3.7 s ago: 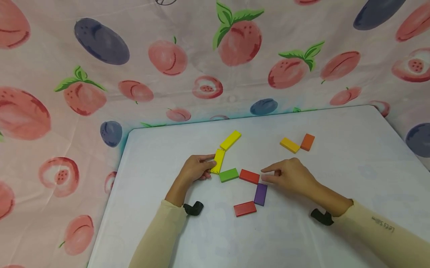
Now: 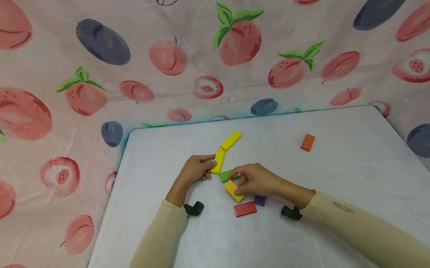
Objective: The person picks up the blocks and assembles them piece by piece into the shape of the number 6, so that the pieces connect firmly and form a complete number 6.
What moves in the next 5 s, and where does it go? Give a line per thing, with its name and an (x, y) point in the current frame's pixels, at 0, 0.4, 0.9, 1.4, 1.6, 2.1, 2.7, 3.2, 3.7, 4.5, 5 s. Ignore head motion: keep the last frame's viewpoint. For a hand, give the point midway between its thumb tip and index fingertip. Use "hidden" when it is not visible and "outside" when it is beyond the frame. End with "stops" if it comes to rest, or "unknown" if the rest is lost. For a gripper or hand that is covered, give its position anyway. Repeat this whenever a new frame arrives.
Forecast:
golden yellow block: (234, 191) (228, 195) (225, 198) (224, 200) stops
right hand: (232, 187) (226, 190) (223, 194) (225, 198) (225, 199) (225, 201) (226, 203) (226, 203) (231, 195) (259, 165) (278, 155)

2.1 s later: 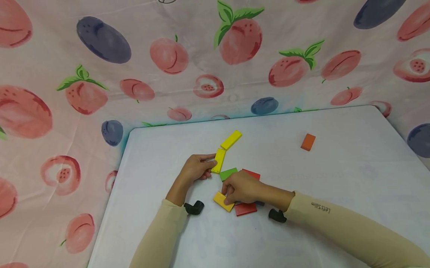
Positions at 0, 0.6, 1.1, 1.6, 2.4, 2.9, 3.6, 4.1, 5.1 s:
orange block: (308, 142) (308, 142) (308, 142) (308, 142) (308, 142) (308, 142) (308, 142) (308, 142) (298, 152)
right hand: (225, 200) (226, 202) (226, 202) (231, 194) (259, 164) (278, 154) (302, 136) (310, 136) (301, 151)

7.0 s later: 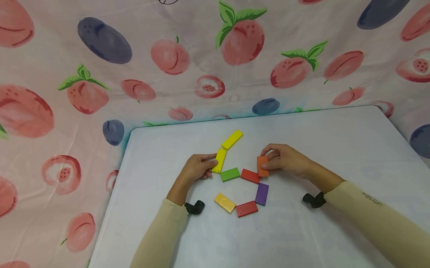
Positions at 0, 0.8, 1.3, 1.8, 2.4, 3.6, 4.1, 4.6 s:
orange block: (263, 167) (235, 176) (222, 180) (217, 182) stops
right hand: (261, 162) (233, 172) (222, 175) (217, 178) (218, 179) (230, 201) (237, 171) (236, 172)

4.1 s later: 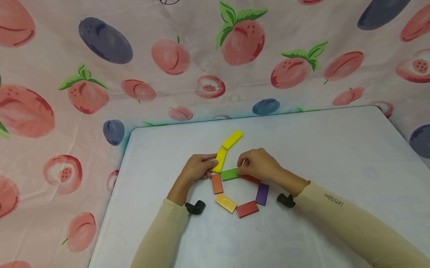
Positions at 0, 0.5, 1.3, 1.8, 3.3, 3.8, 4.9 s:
right hand: (238, 171) (236, 172) (242, 170) (246, 172) (238, 174) (237, 173) (263, 179)

